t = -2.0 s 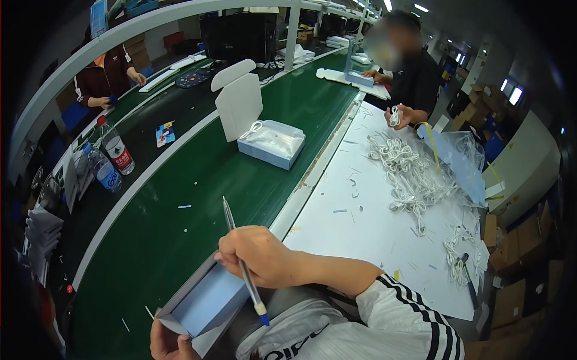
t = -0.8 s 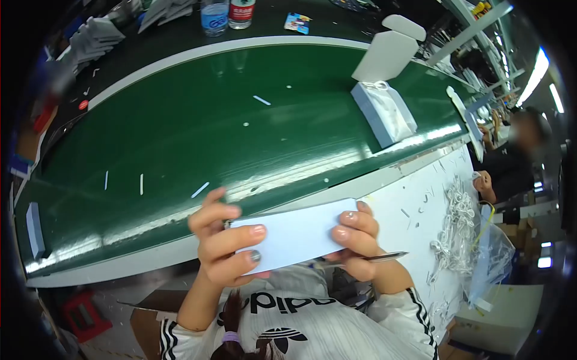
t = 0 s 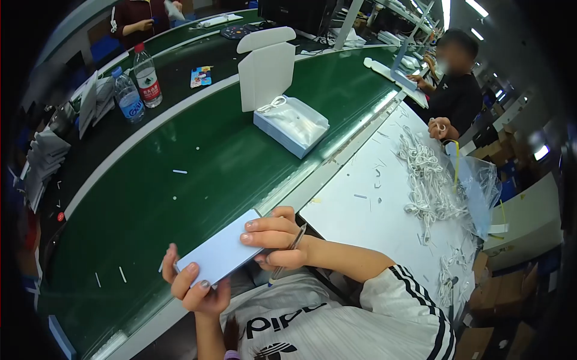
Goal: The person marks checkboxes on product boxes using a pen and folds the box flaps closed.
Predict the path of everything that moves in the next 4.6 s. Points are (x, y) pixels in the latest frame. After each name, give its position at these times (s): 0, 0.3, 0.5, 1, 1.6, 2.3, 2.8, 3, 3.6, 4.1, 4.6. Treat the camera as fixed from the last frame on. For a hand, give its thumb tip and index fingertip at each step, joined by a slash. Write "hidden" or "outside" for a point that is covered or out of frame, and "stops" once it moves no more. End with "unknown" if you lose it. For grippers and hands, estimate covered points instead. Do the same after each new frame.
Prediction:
clear ballpoint pen with blue cap: (288, 252) (317, 236) (330, 212) (318, 213) (318, 212) (319, 212) (316, 212) (317, 214) (345, 189) (355, 202) (309, 153)
light blue cardboard product box: (221, 252) (253, 233) (258, 233) (260, 246) (266, 243) (265, 244) (264, 243) (263, 243) (244, 240) (183, 252) (155, 246)
left hand: (224, 275)/(203, 283) (237, 271)/(199, 250) (240, 275)/(196, 255) (255, 273)/(227, 243) (256, 273)/(226, 244) (256, 274)/(227, 245) (255, 273)/(227, 245) (255, 274)/(227, 245) (225, 265)/(204, 247) (154, 235)/(149, 226) (191, 278)/(181, 247)
right hand: (252, 256)/(272, 257) (288, 230)/(305, 231) (313, 197)/(311, 192) (270, 220)/(284, 223) (268, 223)/(290, 226) (270, 220)/(289, 225) (269, 220)/(286, 227) (270, 221)/(288, 226) (322, 177)/(329, 186) (322, 194)/(334, 197) (290, 142)/(291, 140)

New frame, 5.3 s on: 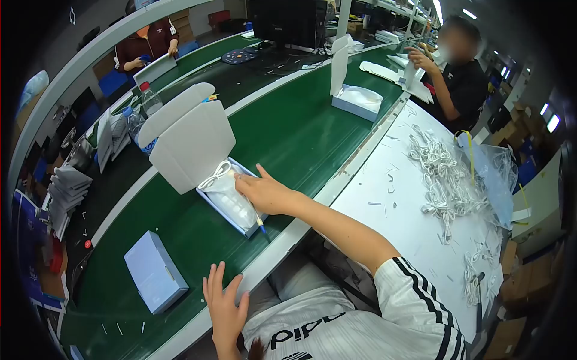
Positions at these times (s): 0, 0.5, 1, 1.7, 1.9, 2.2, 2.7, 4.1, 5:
clear ballpoint pen with blue cap: (256, 214) (259, 229) (261, 222) (269, 234) (285, 257) (270, 180) (252, 184) (290, 221) (297, 222)
light blue cardboard product box: (233, 195) (232, 201) (227, 208) (222, 240) (231, 264) (235, 269) (238, 267) (220, 259) (235, 246)
left hand: (247, 296)/(242, 281) (238, 301)/(234, 287) (244, 308)/(241, 293) (237, 313)/(237, 300) (215, 309)/(208, 291) (167, 261)/(138, 241) (177, 238)/(166, 227) (217, 285)/(190, 273) (224, 270)/(182, 254)
right hand: (248, 191)/(245, 187) (254, 211)/(256, 202) (254, 208)/(255, 202) (261, 239)/(258, 220) (274, 257)/(272, 239) (243, 178)/(250, 165) (213, 181)/(213, 184) (269, 236)/(265, 216) (253, 198)/(266, 204)

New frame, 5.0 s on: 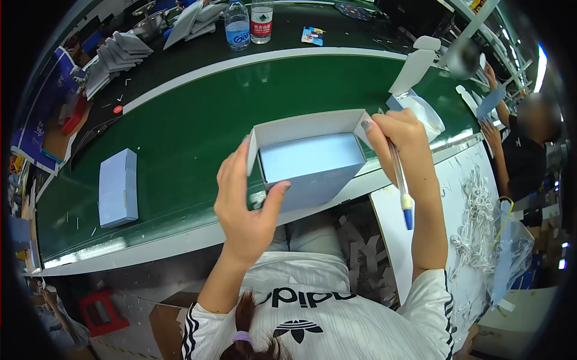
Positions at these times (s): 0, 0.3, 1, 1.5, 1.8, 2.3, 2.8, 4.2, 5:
clear ballpoint pen with blue cap: (398, 175) (388, 190) (351, 198) (402, 210) (424, 219) (395, 175) (394, 185) (472, 199) (478, 200)
light blue cardboard product box: (311, 166) (311, 164) (311, 164) (321, 186) (320, 192) (312, 197) (316, 199) (263, 170) (239, 165)
left hand: (286, 187)/(251, 142) (284, 189)/(259, 152) (302, 193)/(282, 168) (304, 211)/(259, 173) (296, 223)/(277, 185) (297, 226)/(280, 186) (301, 227)/(281, 185) (256, 203)/(231, 187) (230, 199)/(207, 183)
right hand: (367, 126)/(376, 140) (361, 138)/(368, 155) (329, 178)/(346, 185) (387, 182)/(390, 184) (403, 179)/(400, 187) (346, 173)/(363, 183) (350, 178)/(369, 187) (465, 193)/(470, 184) (474, 195)/(471, 192)

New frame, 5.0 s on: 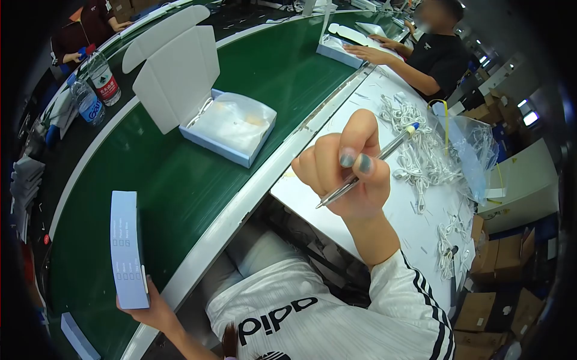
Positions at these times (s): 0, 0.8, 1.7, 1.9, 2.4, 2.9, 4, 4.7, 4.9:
clear ballpoint pen with blue cap: (370, 166) (405, 122) (345, 139) (345, 138) (348, 130) (349, 122) (350, 122) (351, 102) (362, 94)
light blue cardboard product box: (129, 249) (104, 232) stops
left hand: (144, 282)/(119, 280) (186, 247)/(182, 234) (315, 159)/(317, 134) (314, 157)/(321, 134) (318, 149)/(327, 132) (318, 141)/(328, 125) (319, 135)/(327, 122) (268, 125)/(270, 126) (206, 138)/(205, 136)
right hand: (356, 163)/(351, 157) (407, 116)/(401, 106) (353, 158)/(342, 145) (352, 151)/(342, 140) (351, 143)/(342, 134) (352, 134)/(344, 126) (339, 141)/(333, 128) (352, 106)/(344, 98) (362, 91)/(356, 92)

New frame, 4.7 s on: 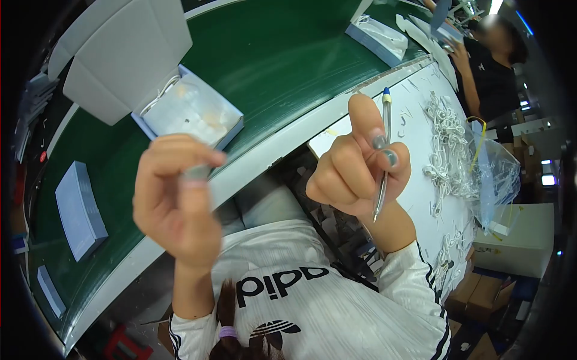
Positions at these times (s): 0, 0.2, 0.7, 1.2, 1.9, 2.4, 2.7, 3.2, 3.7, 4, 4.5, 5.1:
clear ballpoint pen with blue cap: (384, 155) (412, 142) (420, 122) (377, 95) (271, 25) (228, 93) (248, 134) (325, 100) (308, 117) (313, 93) (287, 160) (334, 146)
light blue cardboard product box: (188, 113) (188, 113) (188, 113) (175, 126) (214, 157) (198, 164) (208, 171) (218, 134) (179, 166) (177, 156) (171, 151) (207, 136)
left hand: (204, 176)/(205, 180) (138, 160)/(138, 156) (140, 165)/(131, 151) (160, 166)/(158, 145) (144, 101)/(137, 74) (177, 162)/(185, 127) (204, 207)/(205, 181) (212, 188)/(173, 141) (158, 193)/(103, 146) (157, 181)/(105, 143) (145, 184)/(120, 154) (164, 165)/(121, 123)
right hand: (382, 165)/(371, 140) (414, 137)/(401, 130) (408, 117)/(403, 115) (350, 84)/(348, 77) (232, 42)/(223, 31) (212, 107)/(212, 102) (230, 136)/(222, 125) (282, 96)/(272, 86) (248, 147)/(262, 90) (255, 66)/(276, 70) (255, 105)/(261, 114) (293, 93)/(304, 103)

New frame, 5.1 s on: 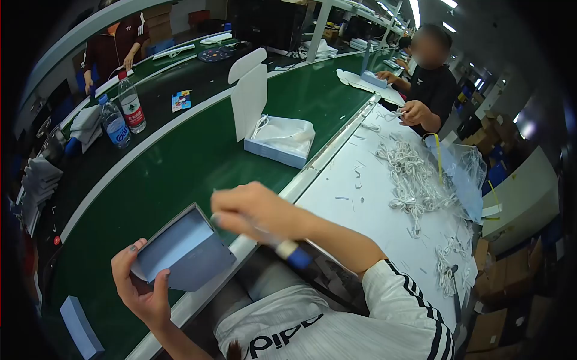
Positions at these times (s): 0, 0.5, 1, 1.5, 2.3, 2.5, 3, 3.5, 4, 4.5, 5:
clear ballpoint pen with blue cap: (266, 236) (301, 147) (318, 167) (316, 170) (332, 176) (332, 178) (331, 179) (222, 251) (225, 244) (263, 246) (247, 229)
light blue cardboard product box: (185, 250) (185, 246) (184, 246) (184, 244) (185, 245) (185, 245) (183, 246) (175, 247) (183, 246) (207, 269) (217, 271)
right hand: (229, 210)/(238, 215) (297, 135)/(302, 142) (307, 159)/(301, 167) (324, 149)/(317, 175) (337, 146)/(326, 178) (338, 149)/(327, 183) (333, 158)/(317, 175) (197, 244)/(210, 236) (204, 241)/(215, 234) (247, 262)/(251, 229) (217, 247)/(223, 248)

